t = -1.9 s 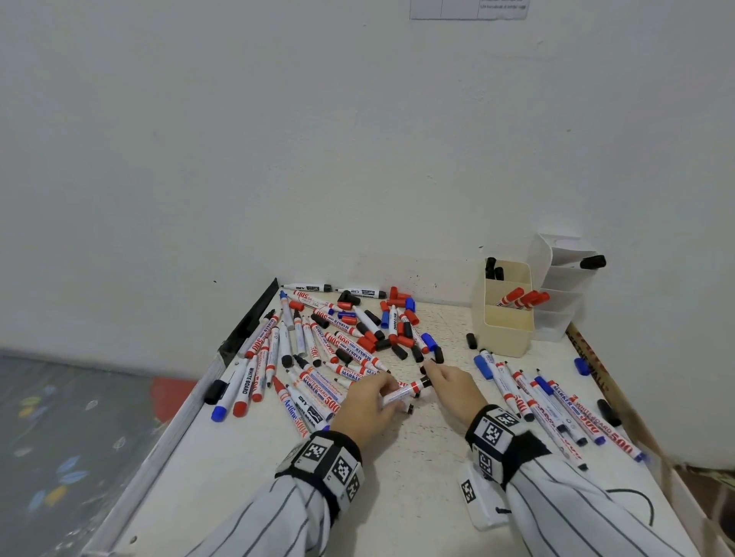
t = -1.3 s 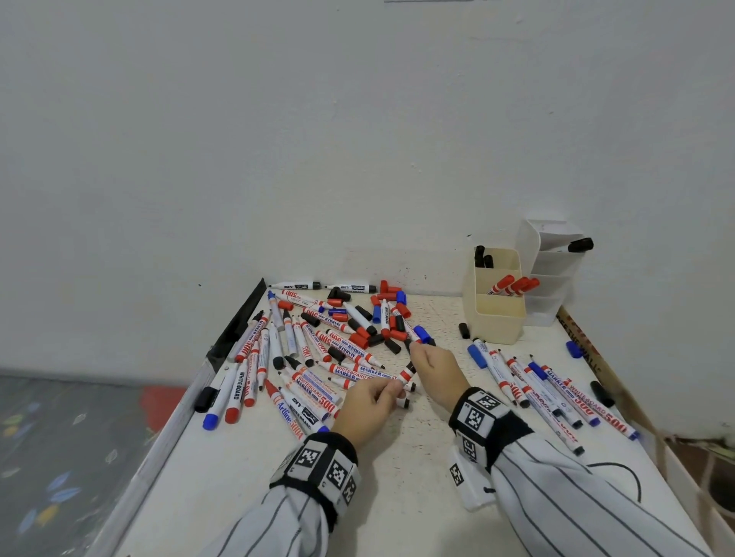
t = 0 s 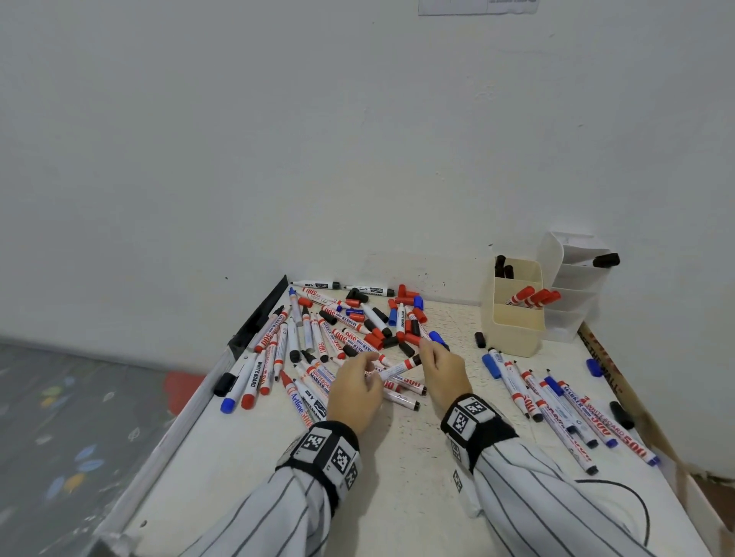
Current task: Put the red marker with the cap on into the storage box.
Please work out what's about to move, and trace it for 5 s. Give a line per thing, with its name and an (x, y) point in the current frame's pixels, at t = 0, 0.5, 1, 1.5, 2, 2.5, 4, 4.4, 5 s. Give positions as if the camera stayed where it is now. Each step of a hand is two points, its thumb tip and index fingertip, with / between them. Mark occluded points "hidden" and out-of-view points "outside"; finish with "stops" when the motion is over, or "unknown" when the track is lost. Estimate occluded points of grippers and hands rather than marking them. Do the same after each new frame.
black-capped marker with red print: (399, 368) (389, 365) (391, 363) (415, 349) (537, 250) (522, 267) stops
blue marker with black label: (311, 401) (317, 416) (326, 409) (333, 388) (378, 335) (390, 324) (429, 379) (421, 381) (388, 372)
black marker cap: hidden hidden hidden hidden hidden hidden outside (526, 457) (488, 362)
left hand: (378, 368)/(379, 348) (303, 400)/(303, 394) (327, 392)/(311, 406) (339, 359)/(329, 371) (384, 337)/(378, 340) (391, 329)/(385, 330) (427, 377)/(420, 379) (424, 382)/(412, 375) (388, 371)/(384, 369)
right hand: (421, 340)/(415, 364) (425, 338)/(423, 358) (426, 338)/(425, 359) (448, 327)/(448, 345) (556, 235)/(555, 230) (526, 255)/(523, 251) outside (524, 462)/(513, 462) (484, 378)/(479, 351)

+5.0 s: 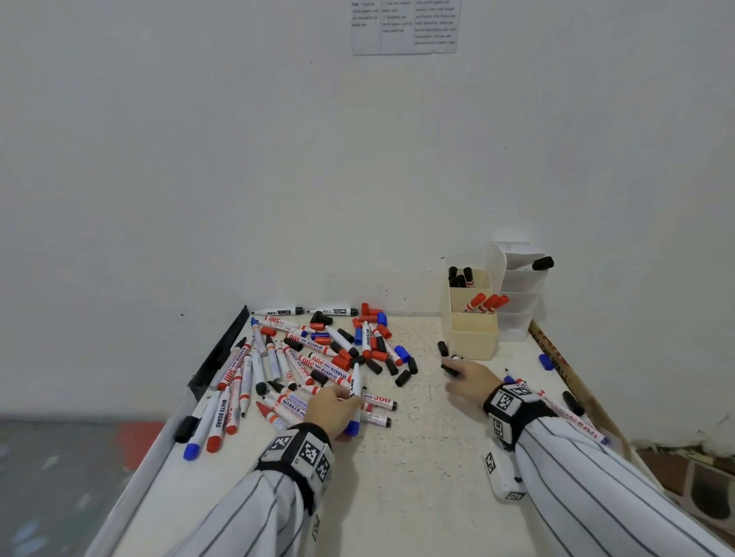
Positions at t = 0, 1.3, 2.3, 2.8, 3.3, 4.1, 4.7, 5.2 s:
blue marker with black label: (356, 393) (339, 382) (342, 366) (340, 366) (340, 366) (356, 357) (418, 380) (418, 381)
blue marker cap: (381, 318) (381, 318) (380, 318) (387, 318) (390, 325) (427, 303) (454, 354) (442, 365)
left hand: (356, 392)/(353, 390) (345, 377)/(333, 378) (347, 364)/(341, 365) (346, 365)/(340, 366) (344, 366)/(339, 367) (360, 361)/(353, 349) (417, 388)/(418, 373) (418, 384)/(423, 370)
right hand: (449, 386)/(442, 360) (404, 405)/(381, 395) (377, 329)/(377, 315) (374, 326)/(374, 316) (387, 331)/(388, 322) (422, 306)/(413, 303) (457, 360)/(447, 347) (449, 363)/(436, 349)

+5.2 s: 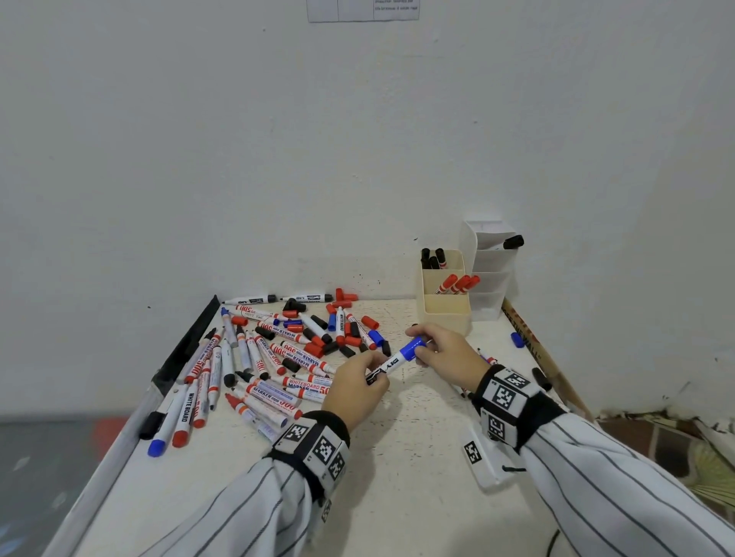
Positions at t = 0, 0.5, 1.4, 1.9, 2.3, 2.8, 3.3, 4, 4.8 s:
blue marker with black label: (387, 365) (388, 360) (389, 351) (398, 346) (403, 345) (402, 348) (405, 346) (518, 283) (486, 287)
blue marker cap: (412, 348) (410, 349) (408, 340) (411, 337) (417, 335) (416, 338) (420, 335) (539, 275) (497, 286)
left hand: (386, 368)/(392, 354) (390, 361)/(387, 344) (397, 345)/(392, 329) (406, 337)/(400, 334) (412, 335)/(409, 350) (413, 335)/(415, 360) (413, 341)/(415, 345) (379, 355)/(374, 340) (378, 337)/(373, 333)
right hand: (418, 346)/(405, 333) (413, 336)/(403, 345) (404, 317)/(410, 341) (413, 320)/(418, 337) (419, 319)/(423, 335) (416, 322)/(422, 340) (408, 321)/(410, 324) (528, 274)/(528, 268) (505, 290)/(501, 281)

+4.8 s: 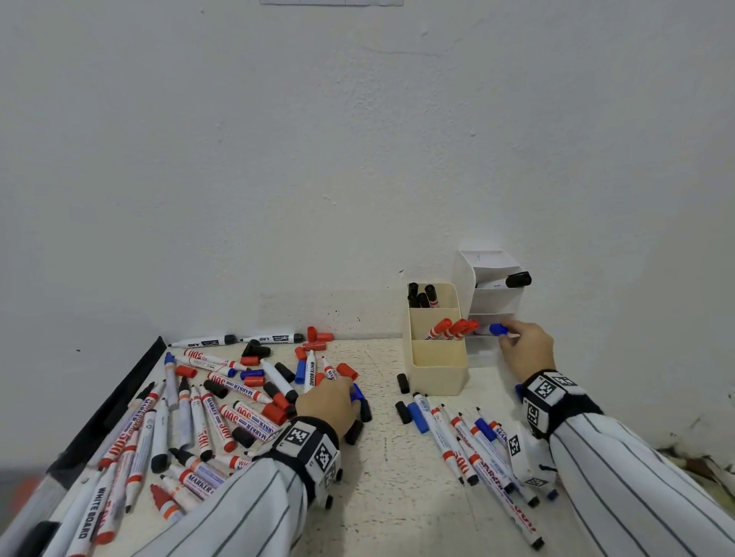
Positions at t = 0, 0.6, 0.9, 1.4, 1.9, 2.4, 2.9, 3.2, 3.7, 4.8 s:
red whiteboard marker: (330, 371) (342, 377) (321, 364) (254, 388) (211, 404) (225, 415) (300, 420) (316, 425) (328, 434) (458, 392)
red marker cap: (347, 371) (347, 371) (347, 371) (347, 371) (347, 371) (348, 377) (337, 393) (350, 398) (344, 433) (481, 357)
left hand: (355, 396)/(350, 388) (341, 386)/(331, 396) (321, 382)/(313, 393) (243, 428)/(255, 421) (221, 435)/(228, 432) (218, 435)/(225, 449) (287, 434)/(295, 435) (303, 439)/(310, 428) (310, 447)/(317, 442) (439, 435)/(433, 413)
right hand: (508, 336)/(502, 323) (495, 345)/(495, 325) (487, 342)/(482, 341) (348, 442)/(335, 426) (341, 410)/(325, 399) (331, 394)/(326, 396) (342, 388)/(331, 377) (363, 388)/(352, 377) (347, 398)/(352, 419) (468, 339)/(468, 358)

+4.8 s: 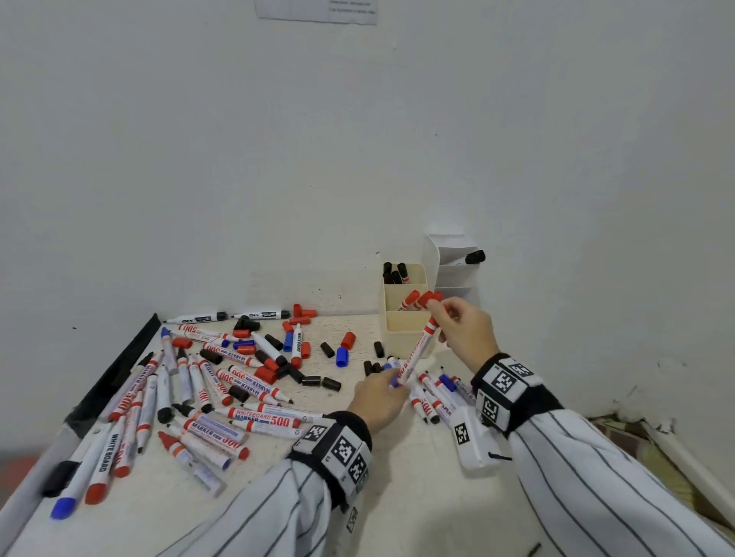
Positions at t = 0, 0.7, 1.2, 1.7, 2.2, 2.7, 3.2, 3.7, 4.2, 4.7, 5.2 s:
red whiteboard marker: (421, 345) (437, 321) (410, 292) (405, 296) stops
red marker cap: (438, 310) (465, 296) (426, 276) (414, 287) (411, 290) stops
black whiteboard marker with red print: hidden (402, 392) (391, 412) (389, 396) (334, 365) (303, 388) (324, 394) (303, 396) (317, 380) (333, 393) (339, 396)
black marker cap: (379, 349) (379, 349) (379, 349) (379, 349) (379, 349) (379, 349) (379, 349) (377, 359) (376, 369) (368, 368) (368, 378)
light blue marker cap: (392, 376) (392, 376) (392, 376) (392, 376) (392, 376) (393, 383) (394, 390) (352, 354) stops
left hand: (406, 380)/(403, 366) (408, 416)/(417, 395) (383, 419)/(401, 398) (388, 390)/(397, 379) (332, 344)/(334, 350) (304, 363)/(303, 368) (325, 370)/(323, 377) (306, 370)/(306, 376) (315, 378)/(315, 380) (330, 392)/(332, 384) (334, 399)/(335, 387)
right hand: (429, 300)/(430, 316) (454, 291)/(451, 294) (421, 270)/(418, 270) (412, 287)/(409, 275) (396, 302)/(390, 303) (378, 352)/(378, 356) (396, 405)/(388, 392) (368, 352)/(361, 339) (374, 369)/(373, 360) (359, 381)/(363, 363) (357, 392)/(370, 373)

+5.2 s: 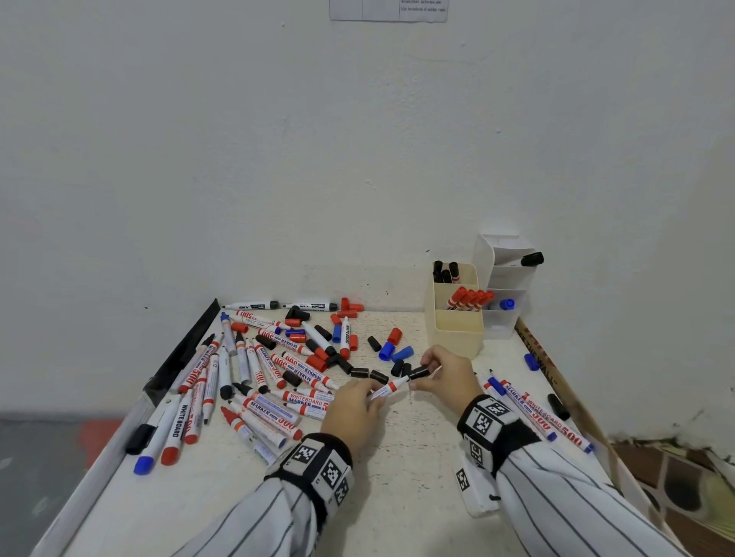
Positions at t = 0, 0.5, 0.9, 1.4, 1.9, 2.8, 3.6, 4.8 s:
black whiteboard marker with red print: (388, 389) (394, 392) (393, 387) (391, 391) (393, 386) (400, 384) (507, 339) (454, 275)
black marker cap: (418, 373) (415, 378) (413, 375) (412, 376) (412, 374) (410, 371) (532, 311) (455, 272)
uncapped marker with red print: hidden hidden hidden hidden hidden hidden (466, 383) (384, 359)
left hand: (384, 391)/(384, 380) (393, 400)/(391, 383) (391, 387)/(391, 378) (390, 399)/(391, 376) (391, 383)/(392, 382) (395, 383)/(402, 398) (478, 410)/(483, 397) (387, 360)/(392, 349)
right hand: (407, 387)/(421, 368) (409, 355)/(422, 385) (414, 352)/(417, 385) (413, 352)/(414, 384) (414, 350)/(417, 380) (408, 349)/(416, 375) (525, 299)/(529, 314) (453, 279)/(448, 276)

